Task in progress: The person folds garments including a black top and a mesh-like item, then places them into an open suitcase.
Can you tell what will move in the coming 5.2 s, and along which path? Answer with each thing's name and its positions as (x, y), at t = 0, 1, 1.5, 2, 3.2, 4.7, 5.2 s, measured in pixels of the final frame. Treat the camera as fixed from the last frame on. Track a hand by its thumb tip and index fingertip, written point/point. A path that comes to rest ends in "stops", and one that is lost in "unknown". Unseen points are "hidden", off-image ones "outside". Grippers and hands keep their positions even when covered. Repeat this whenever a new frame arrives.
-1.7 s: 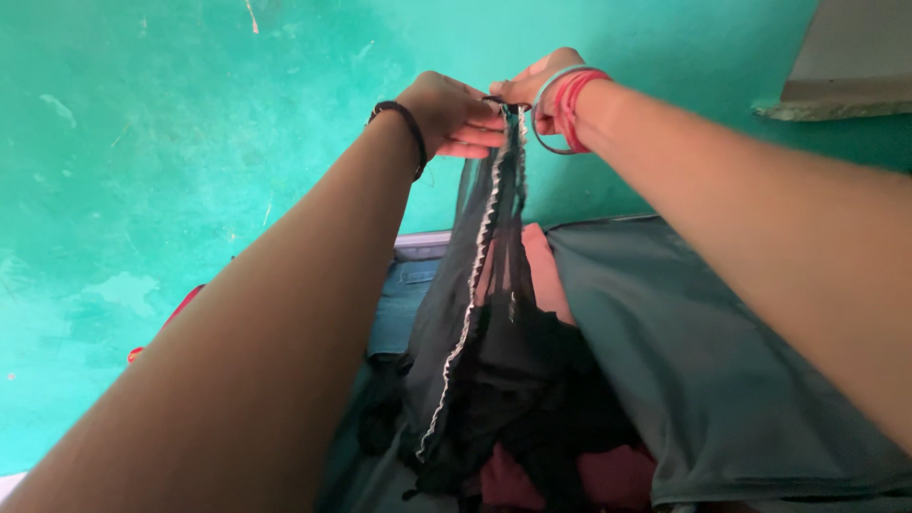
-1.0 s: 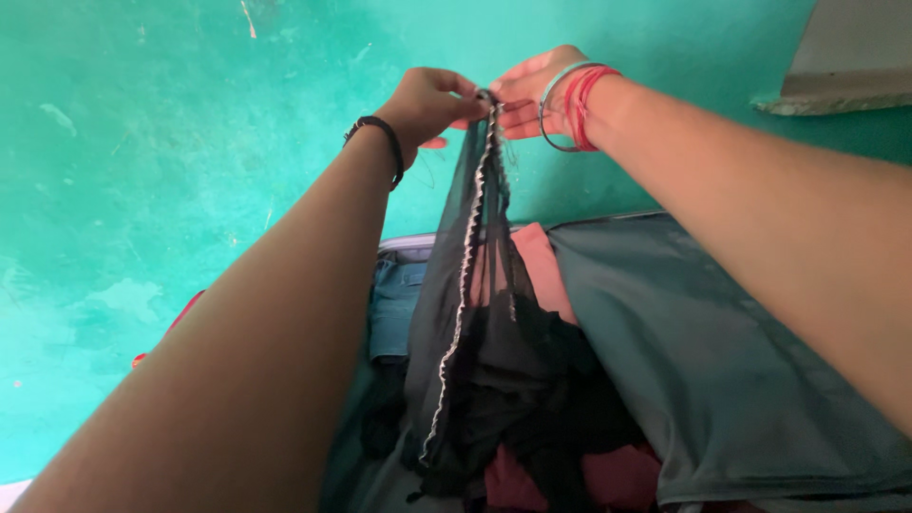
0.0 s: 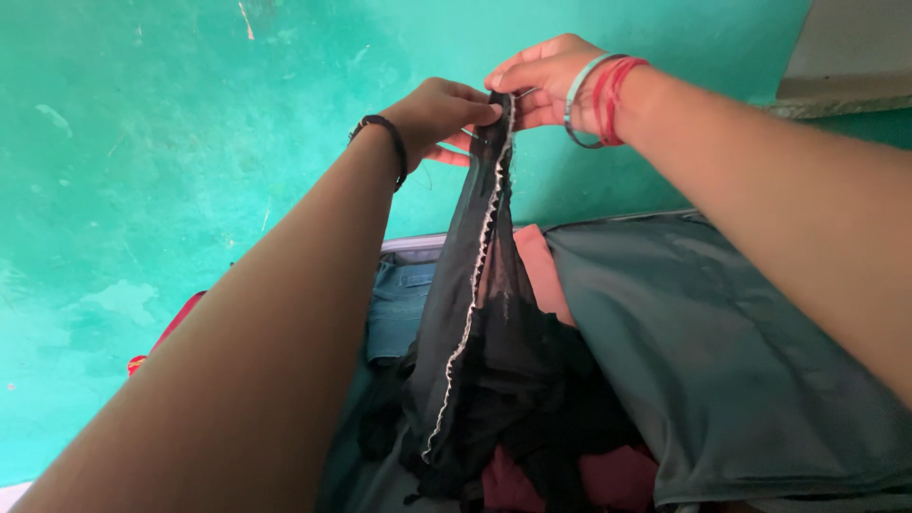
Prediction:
sheer black scarf with white trim: (473, 311) (486, 296) (493, 295) (511, 309) (496, 298) (486, 281) (481, 282)
left hand: (498, 110)/(499, 111) (530, 92)/(526, 116) (444, 265)/(440, 258) (445, 201)/(444, 200) (534, 74)/(521, 95) (411, 192)/(398, 186) (398, 155)/(405, 175)
right hand: (501, 80)/(493, 82) (544, 45)/(531, 48) (636, 43)/(625, 43) (598, 54)/(592, 54) (526, 48)/(514, 51) (647, 49)/(636, 47) (658, 58)/(644, 54)

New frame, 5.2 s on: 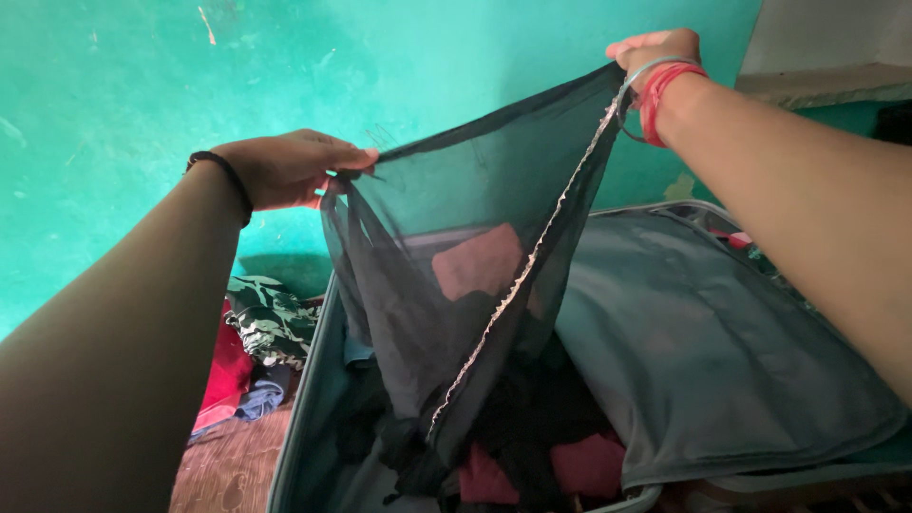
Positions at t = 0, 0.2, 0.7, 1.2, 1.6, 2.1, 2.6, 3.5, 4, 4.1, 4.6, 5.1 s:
sheer black scarf with white trim: (456, 278) (460, 271) (460, 285) (452, 285) (456, 290) (458, 289) (459, 274) (466, 302) (463, 298) (462, 298) (455, 289) (465, 278)
left hand: (368, 154)/(376, 173) (349, 119)/(359, 132) (385, 194)/(376, 191) (378, 189)/(348, 193) (371, 159)/(371, 182) (358, 150)/(351, 177) (335, 111)/(337, 132) (408, 94)/(400, 123) (448, 63)/(448, 101) (445, 69)/(446, 107) (429, 136)/(409, 149) (331, 160)/(326, 169)
right hand: (625, 56)/(611, 51) (621, 58)/(610, 53) (623, 72)/(614, 72) (612, 83)/(603, 82) (633, 81)/(623, 79) (645, 80)/(639, 80) (654, 82)/(641, 80) (582, 40)/(587, 45) (438, 71)/(452, 109) (437, 82)/(444, 112) (473, 93)/(482, 99) (572, 67)/(583, 69)

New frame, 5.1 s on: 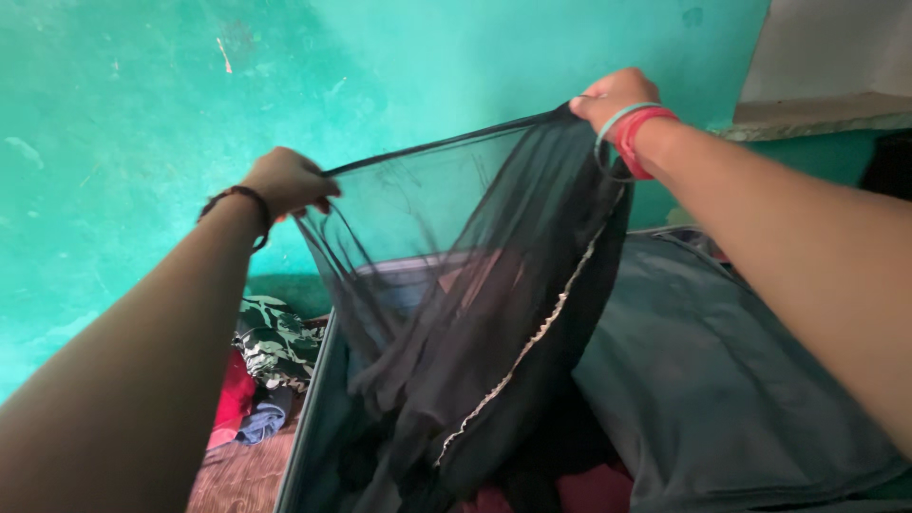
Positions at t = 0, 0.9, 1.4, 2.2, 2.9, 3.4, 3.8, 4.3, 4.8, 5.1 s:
sheer black scarf with white trim: (467, 306) (463, 325) (441, 294) (458, 313) (466, 334) (460, 315) (460, 318) (454, 373) (434, 384) (439, 346)
left hand: (339, 189)/(334, 197) (276, 238)/(259, 222) (119, 221)/(119, 232) (166, 230)/(172, 235) (193, 286)/(182, 293) (153, 274)/(144, 276) (158, 253)/(166, 260) (90, 200)/(116, 187) (242, 121)/(259, 136) (369, 115)/(363, 124)
right hand: (573, 104)/(584, 106) (590, 79)/(599, 100) (745, 81)/(717, 91) (740, 100)/(713, 110) (747, 100)/(730, 115) (733, 99)/(741, 119) (734, 103)/(739, 123) (593, 155)/(587, 172) (449, 138)/(470, 148) (379, 87)/(396, 83)

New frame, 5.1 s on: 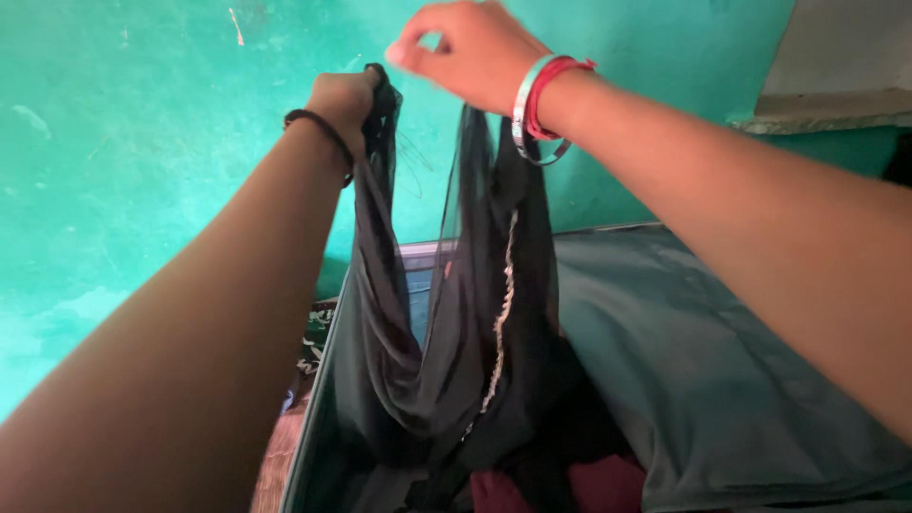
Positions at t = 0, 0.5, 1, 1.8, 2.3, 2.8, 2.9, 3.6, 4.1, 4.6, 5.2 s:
sheer black scarf with white trim: (449, 328) (433, 317) (445, 318) (450, 337) (449, 333) (444, 300) (434, 293) (428, 279) (427, 281) (422, 295) (425, 280)
left hand: (380, 89)/(374, 100) (394, 54)/(397, 72) (444, 81)/(453, 101) (429, 73)/(439, 100) (418, 70)/(433, 82) (301, 170)/(297, 163) (272, 177)/(265, 169) (203, 210)/(210, 215) (199, 124)/(205, 136) (231, 224)/(227, 229) (275, 155)/(284, 171)
right hand: (394, 56)/(410, 53) (388, 55)/(410, 31) (425, 35)/(445, 57) (399, 62)/(408, 72) (446, 25)/(430, 38) (536, 5)/(535, 16) (561, 4)/(557, 14) (655, 21)/(646, 24) (506, 180)/(535, 151) (549, 173)/(556, 160) (552, 125)/(543, 127)

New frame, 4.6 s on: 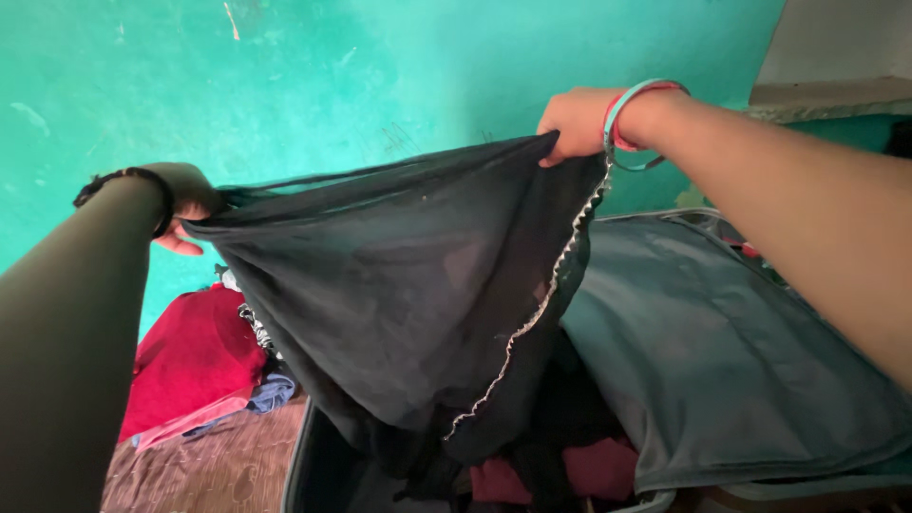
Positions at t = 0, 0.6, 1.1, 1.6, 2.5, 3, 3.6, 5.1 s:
sheer black scarf with white trim: (420, 292) (422, 278) (408, 272) (403, 271) (426, 300) (410, 287) (428, 287) (380, 204)
left hand: (229, 224)/(225, 229) (271, 154)/(280, 171) (294, 205)/(294, 208) (228, 186)/(228, 192) (261, 222)/(258, 224) (284, 189)/(296, 200) (321, 200)/(330, 212) (170, 3)/(170, 8)
right hand: (545, 169)/(552, 156) (548, 120)/(539, 123) (532, 112)/(537, 115) (530, 127)/(541, 122) (535, 198)/(535, 206) (554, 137)/(548, 143) (556, 102)/(542, 112) outside

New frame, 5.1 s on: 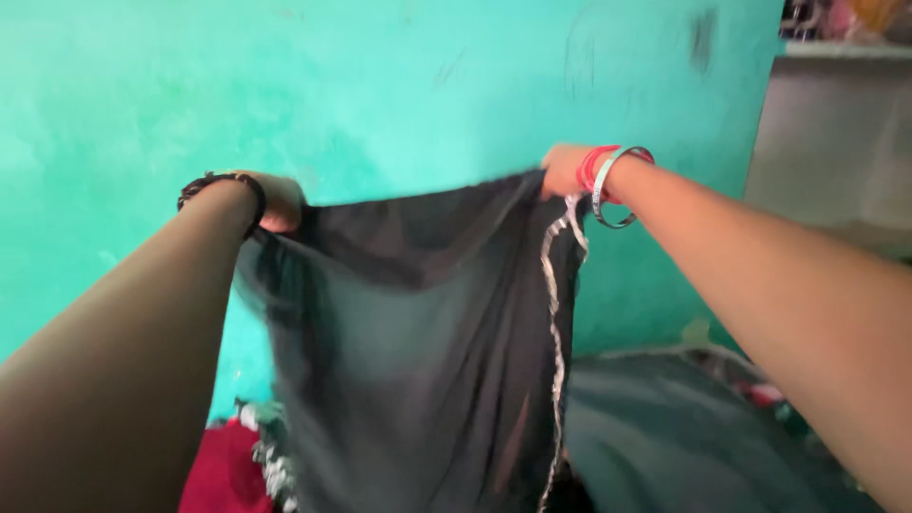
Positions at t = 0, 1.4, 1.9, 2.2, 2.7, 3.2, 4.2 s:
sheer black scarf with white trim: (420, 356) (440, 236) (444, 291) (432, 281) (440, 220) (455, 379) (470, 495)
left hand: (274, 198)/(272, 200) (269, 6)/(263, 10) (286, 101)/(282, 100) (293, 109)/(289, 115) (298, 46)/(299, 47) (324, 352)/(342, 360) (340, 409)/(339, 414)
right hand: (545, 189)/(548, 187) (574, 43)/(575, 33) (551, 117)/(550, 130) (510, 102)/(506, 106) (545, 15)/(535, 21) (582, 305)/(567, 314) (550, 390)/(548, 381)

